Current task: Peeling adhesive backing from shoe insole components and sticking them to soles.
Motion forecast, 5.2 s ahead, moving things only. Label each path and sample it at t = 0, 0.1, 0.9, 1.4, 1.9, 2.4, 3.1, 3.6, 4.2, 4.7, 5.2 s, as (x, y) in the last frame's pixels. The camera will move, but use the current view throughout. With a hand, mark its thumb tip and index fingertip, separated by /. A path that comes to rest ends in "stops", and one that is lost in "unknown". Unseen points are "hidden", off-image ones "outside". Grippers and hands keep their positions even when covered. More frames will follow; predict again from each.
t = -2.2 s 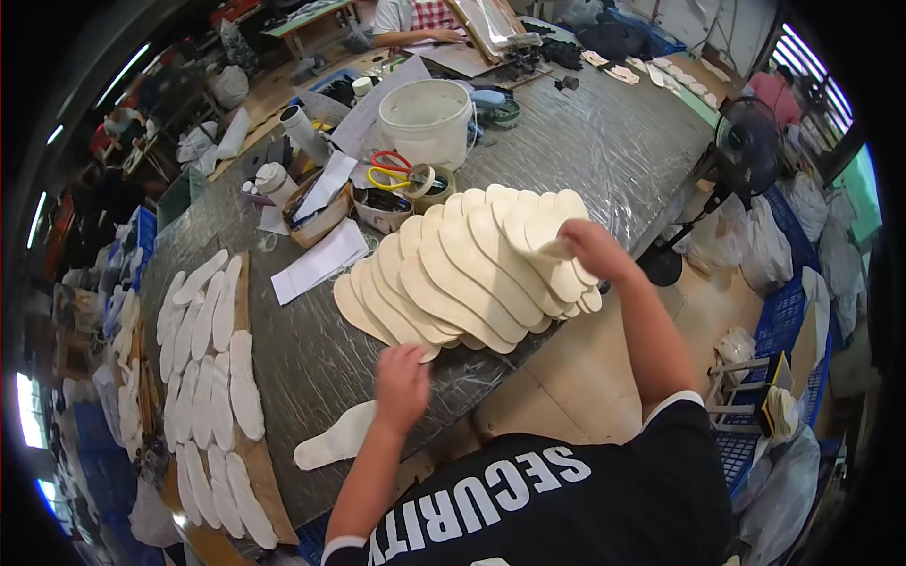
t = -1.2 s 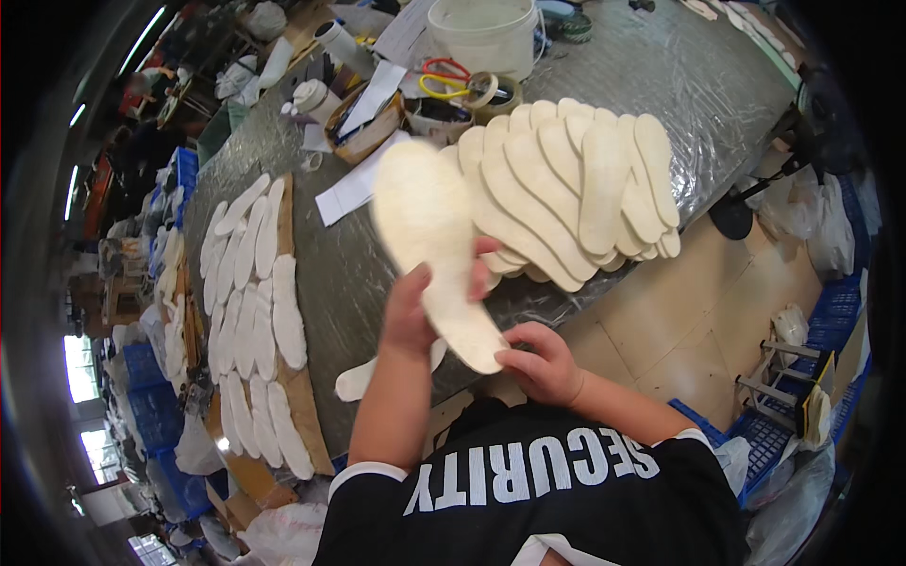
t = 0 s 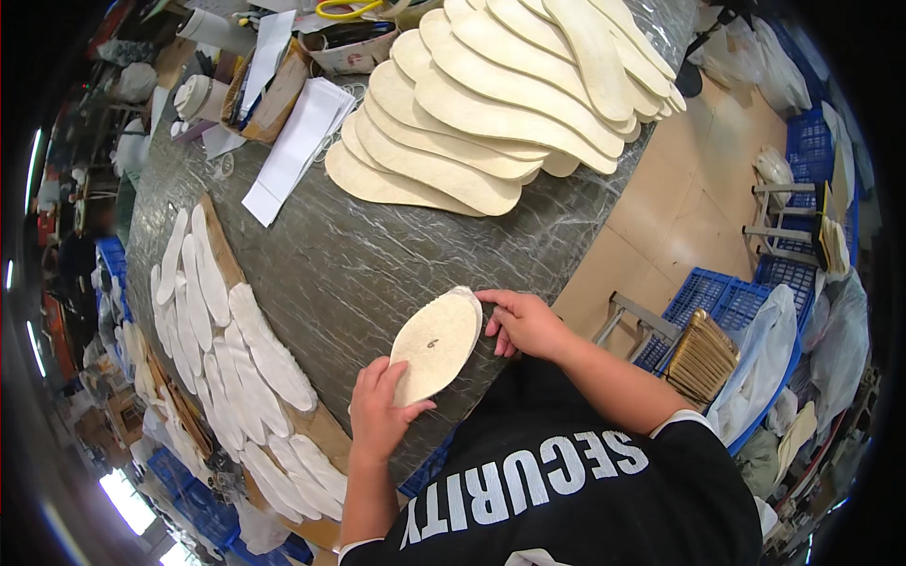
cream foam insole: (429, 355) (429, 355) (430, 353) (431, 353) (435, 369) (441, 352) (423, 372) (428, 365) (427, 371) (418, 376) (420, 376)
white fleece insole liner: (466, 297) (469, 293) hidden hidden (328, 348) (286, 401) (276, 469) (285, 475) (274, 480) hidden hidden
left hand: (433, 408)/(400, 367) (433, 408)/(401, 367) (435, 405)/(404, 362) (437, 403)/(410, 359) (434, 411)/(402, 371) (403, 413)/(389, 400) (407, 402)/(410, 399) (399, 399)/(405, 395) (397, 409)/(398, 407) (389, 415)/(387, 416) (383, 413)/(381, 414)
right hand: (497, 313)/(474, 300) (496, 314)/(473, 301) (492, 315)/(470, 303) (493, 319)/(476, 298) (480, 382)/(412, 345) (423, 402)/(390, 383) (414, 380)/(406, 379) (419, 367)/(410, 367) (417, 370)/(410, 368) (389, 378)/(383, 374) (381, 391)/(390, 387)

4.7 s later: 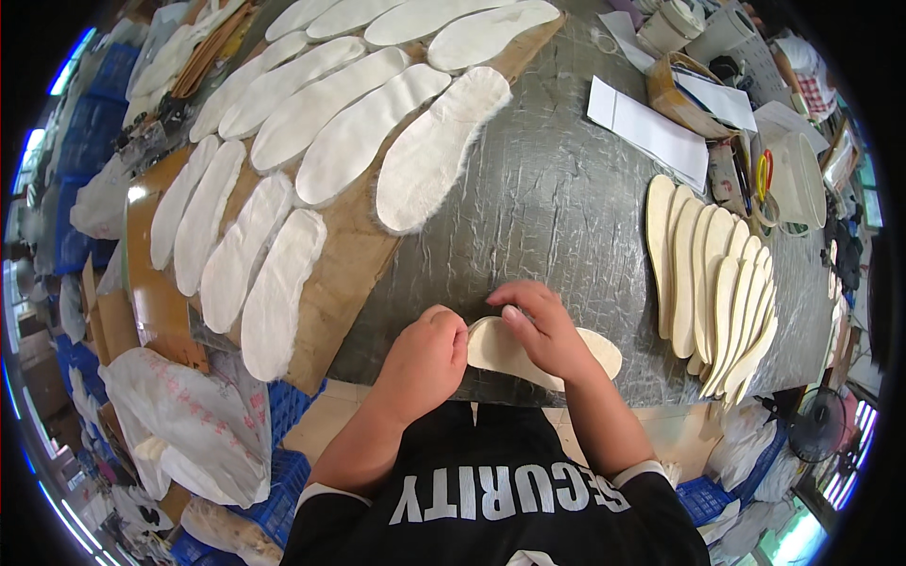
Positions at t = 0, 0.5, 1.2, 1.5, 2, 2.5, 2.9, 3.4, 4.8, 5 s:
cream foam insole: (538, 354) (539, 355) (520, 339) (513, 356) (534, 349) (561, 340) (590, 349) (604, 348) (522, 352) (514, 350)
white fleece insole liner: hidden hidden (512, 325) (522, 334) (529, 336) (559, 367) (581, 379) (607, 374) (504, 385) (497, 384)
left hand: (457, 338)/(456, 336) (458, 331)/(455, 330) (452, 337)/(446, 323) (466, 369)/(460, 338) (496, 377)/(469, 272) (540, 366)/(530, 322) (558, 363)/(561, 367) (581, 376)/(590, 383) (493, 264)/(488, 254) (471, 255)/(467, 246)
right hand: (500, 317)/(497, 307) (477, 314)/(479, 317) (519, 344)/(523, 327) (530, 355)/(528, 348) (517, 369)/(523, 363) (556, 366)/(572, 338) (589, 370)/(601, 366) (586, 371)/(606, 362) (528, 402)/(515, 368) (525, 396)/(517, 356)

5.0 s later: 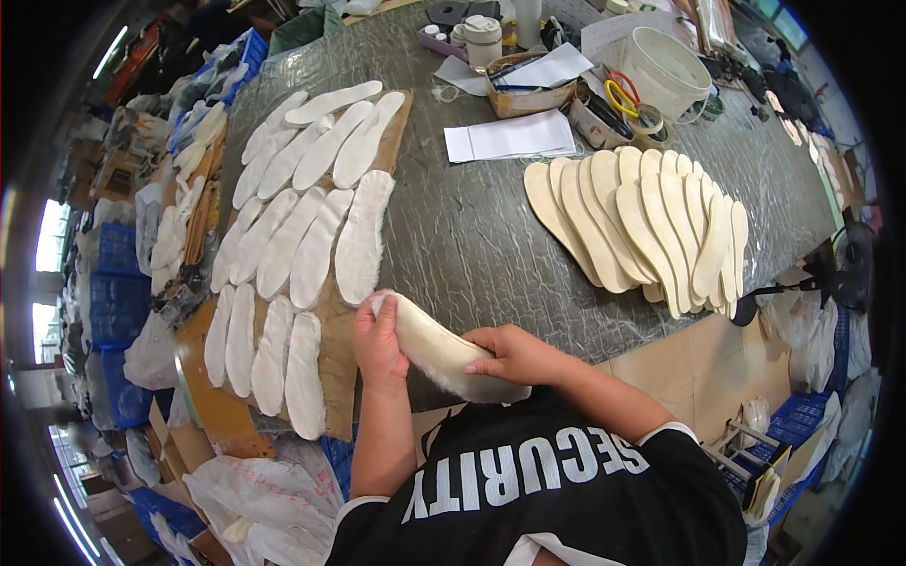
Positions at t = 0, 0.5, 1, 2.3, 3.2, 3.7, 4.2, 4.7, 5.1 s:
cream foam insole: (446, 347) (468, 358) (481, 375) (486, 381) (482, 405) (478, 401) (480, 396) (480, 376) (487, 372)
white fleece insole liner: (444, 375) (473, 385) (489, 400) (495, 401) (482, 418) (480, 418) (481, 413) (483, 395) (489, 397)
left hand: (388, 298)/(388, 294) (452, 345)/(454, 338) (466, 368)/(467, 359) (471, 402)/(476, 395) (471, 401)/(471, 396) (467, 403)/(462, 394) (466, 396)/(464, 386) (464, 384)/(458, 376) (461, 371)/(459, 365)
right hand: (465, 376)/(456, 351) (475, 369)/(468, 348) (479, 362)/(469, 359) (486, 372)/(484, 369) (490, 416)/(474, 398) (494, 402)/(481, 389) (490, 396)/(487, 379) (503, 381)/(500, 362) (496, 372)/(488, 344)

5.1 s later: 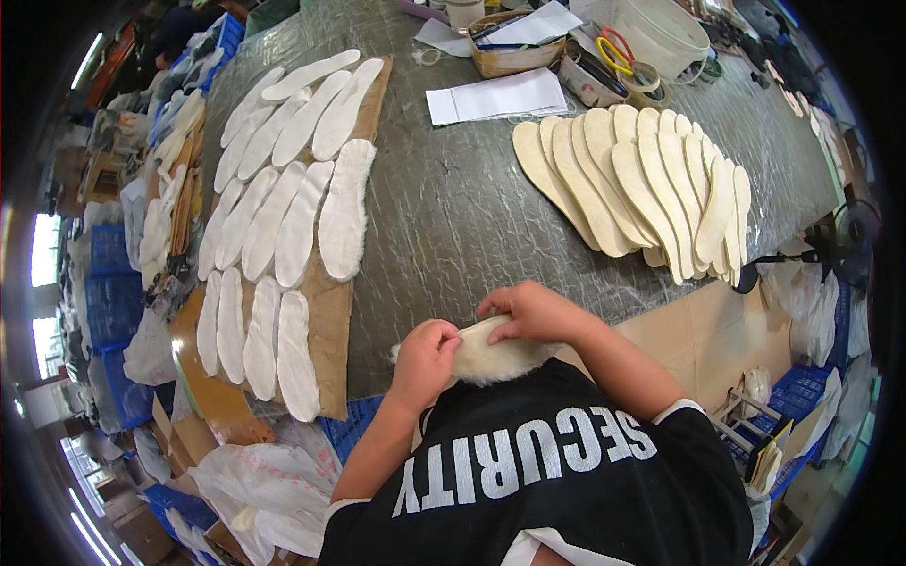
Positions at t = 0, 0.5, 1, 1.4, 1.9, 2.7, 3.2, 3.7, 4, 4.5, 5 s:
cream foam insole: (481, 344) (476, 327) (470, 311) (477, 316) hidden hidden hidden hidden hidden hidden hidden
white fleece insole liner: (484, 369) (470, 304) (458, 305) (467, 305) (476, 302) (479, 297) (479, 302) (483, 302) (483, 302) (471, 306) (465, 307)
left hand: (454, 343)/(452, 337) (450, 324)/(458, 323) (453, 323)/(463, 327) (459, 328)/(467, 328) (454, 329)/(454, 326) (450, 314)/(449, 314) (454, 318)/(454, 318) (459, 320)/(458, 321) (444, 308)/(442, 308) (437, 311)/(439, 312) (431, 306)/(434, 310)
right hand: (490, 343)/(481, 314) (491, 300)/(480, 248) (461, 316)/(485, 255) (472, 321)/(471, 267) (486, 331)/(462, 303) (482, 317)/(470, 296) (485, 320)/(471, 298) (473, 313)/(468, 292) (479, 324)/(469, 309) (496, 331)/(473, 316) (477, 324)/(457, 321)

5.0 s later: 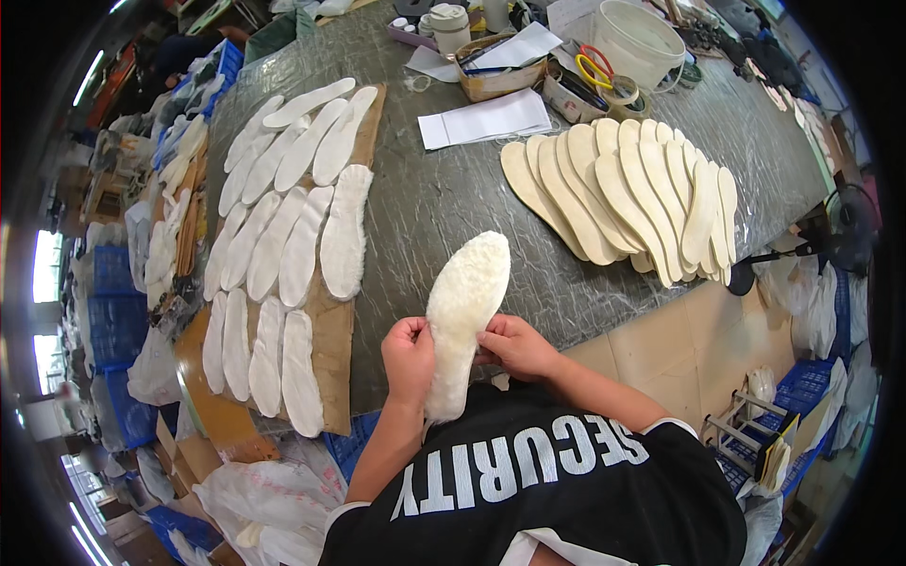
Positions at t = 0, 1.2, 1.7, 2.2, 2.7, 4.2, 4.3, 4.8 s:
white fleece insole liner: (460, 321) (486, 318) (464, 313) (474, 330) (306, 348) (192, 414) stops
white fleece insole liner: (345, 232) (345, 232) (345, 232) (345, 232) (345, 232) (345, 232) (345, 232) (434, 288)
left hand: (428, 322)/(431, 325) (450, 339)/(447, 336) (469, 341)/(448, 302) (466, 350)/(449, 346) (293, 393)/(288, 381) (253, 396)/(253, 401) (244, 377)/(242, 375) (377, 329)/(376, 315)
right hand: (472, 336)/(453, 334) (509, 308)/(498, 294) (464, 322)/(456, 276) (494, 297)/(491, 275) (453, 278)/(450, 279) (406, 298)/(410, 308) (406, 276)/(407, 285) (490, 303)/(489, 305)

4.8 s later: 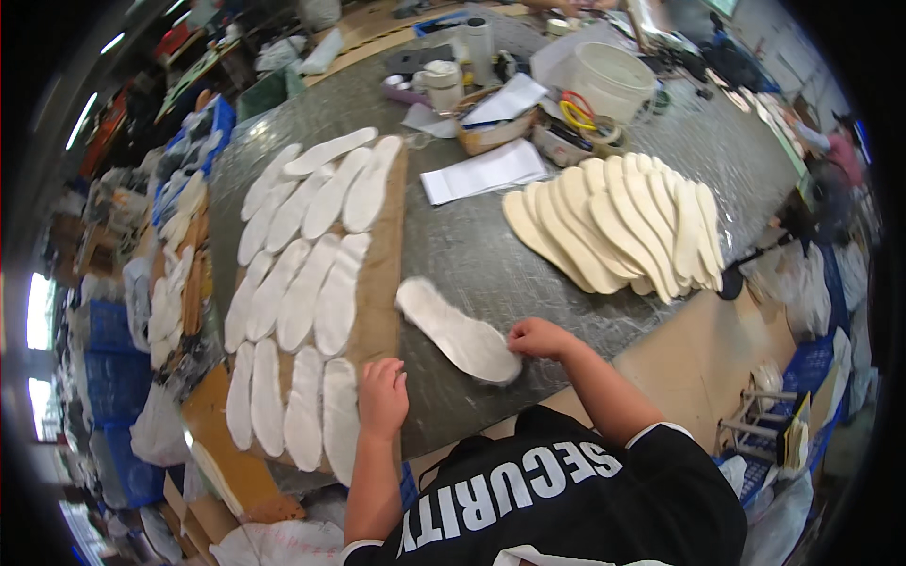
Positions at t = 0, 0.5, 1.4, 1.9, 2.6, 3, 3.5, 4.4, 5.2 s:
cream foam insole: (688, 229) (689, 228) (612, 234) (518, 340) (522, 346) (527, 345) (524, 346) (537, 339) (522, 326)
white fleece insole liner: (460, 334) (540, 344) (540, 344) (540, 344) (586, 327) (585, 323) (578, 318) (564, 309) (515, 297)
left hand: (402, 380)/(400, 366) (588, 315)/(596, 299) (569, 189)/(608, 210) (470, 388)/(490, 330) (472, 381)/(495, 337) (475, 374)/(503, 336) (475, 372)/(501, 334) (482, 379)/(505, 338) (465, 351)/(461, 341)
right hand: (506, 344)/(505, 346) (674, 284)/(683, 275) (602, 333)/(602, 311) (546, 378)/(542, 362) (558, 359)/(550, 351) (554, 360)/(543, 350) unknown

